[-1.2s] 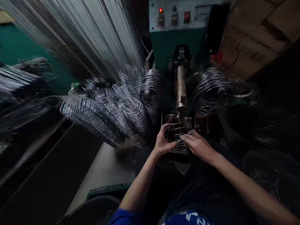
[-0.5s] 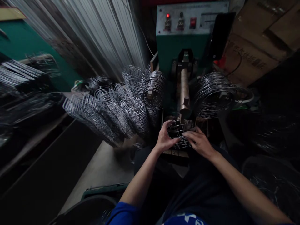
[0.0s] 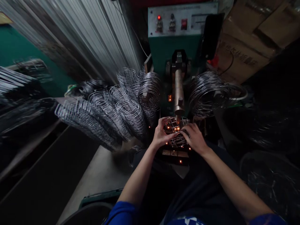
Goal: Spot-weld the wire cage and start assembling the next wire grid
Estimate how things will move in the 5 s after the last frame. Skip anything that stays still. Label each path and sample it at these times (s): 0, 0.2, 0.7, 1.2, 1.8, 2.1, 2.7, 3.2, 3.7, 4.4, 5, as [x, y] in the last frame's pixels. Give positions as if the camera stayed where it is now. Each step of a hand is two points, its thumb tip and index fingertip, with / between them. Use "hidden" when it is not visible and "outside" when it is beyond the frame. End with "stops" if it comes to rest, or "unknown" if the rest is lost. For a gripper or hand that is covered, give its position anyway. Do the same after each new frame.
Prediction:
welded wire cage: [178, 132] [176, 131] [176, 126] [176, 128] [176, 137] [177, 135] [176, 133] [174, 126] [172, 125] [177, 134] [178, 134]
left hand: [178, 135]/[168, 119] [177, 132]/[168, 118] [174, 131]/[163, 111] [169, 138]/[163, 124] [172, 143]/[170, 125] [173, 141]/[170, 125] [173, 136]/[169, 122] [172, 128]/[168, 115] [163, 134]/[156, 119] [174, 143]/[169, 125] [176, 142]/[170, 124]
right hand: [182, 131]/[182, 133] [181, 128]/[183, 131] [194, 135]/[194, 130] [199, 143]/[202, 144] [183, 142]/[175, 138] [184, 140]/[175, 138] [182, 132]/[181, 132] [181, 125]/[184, 125] [196, 136]/[199, 136] [181, 140]/[175, 137] [184, 137]/[178, 137]

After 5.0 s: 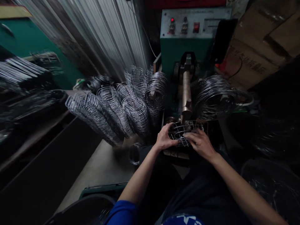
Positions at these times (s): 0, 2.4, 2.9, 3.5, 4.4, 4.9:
welded wire cage: [181, 134] [181, 137] [182, 139] [183, 135] [181, 130] [180, 126]
left hand: [179, 141]/[175, 124] [180, 145]/[171, 121] [183, 149]/[173, 123] [186, 143]/[172, 119] [184, 134]/[170, 112] [183, 129]/[170, 106]
right hand: [188, 137]/[182, 136] [248, 171]/[249, 170] [188, 143]/[184, 144] [189, 140]/[182, 136] [186, 129]/[185, 126] [194, 122]/[195, 119]

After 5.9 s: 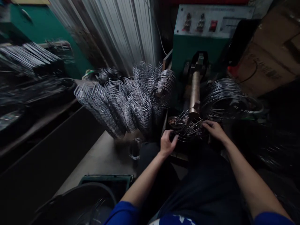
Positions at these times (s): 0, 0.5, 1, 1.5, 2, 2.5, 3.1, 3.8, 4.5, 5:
welded wire cage: [186, 128] [188, 132] [130, 145] [135, 147] [137, 150] stops
oval wire grid frame: [192, 126] [195, 133] [172, 139] [169, 144] [173, 172] [193, 184] [193, 184] [193, 184] [188, 172] [189, 173]
large oval wire ring: hidden hidden hidden hidden hidden hidden [223, 99] [218, 163] [186, 171] [187, 172]
small wire ring: hidden hidden hidden hidden hidden [166, 82] [143, 139] [172, 159] hidden hidden
left hand: [176, 135]/[173, 131] [186, 144]/[179, 132] [129, 144]/[119, 140] [137, 148]/[132, 147] [138, 103]/[132, 97] [165, 88]/[167, 88] [145, 132]/[147, 130] [171, 152]/[174, 152] [169, 163]/[170, 155] [169, 165]/[171, 157]
right hand: [203, 124]/[202, 126] [200, 121]/[200, 123] [196, 130]/[199, 131] [204, 143]/[204, 144] [207, 177]/[199, 173] [239, 136]/[234, 134] [234, 95]/[228, 98] [249, 154]/[244, 150] [207, 176]/[204, 166] [209, 178]/[207, 168]

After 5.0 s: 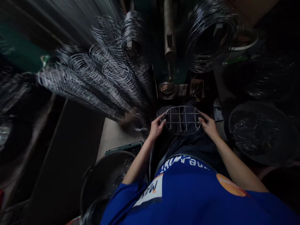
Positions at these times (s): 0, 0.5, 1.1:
large oval wire ring: [181, 120] [182, 109] [183, 117]
left hand: [165, 120]/[165, 114] [161, 106]/[161, 97] [167, 114]/[168, 107]
right hand: [200, 118]/[198, 113] [198, 103]/[199, 90] [198, 109]/[194, 105]

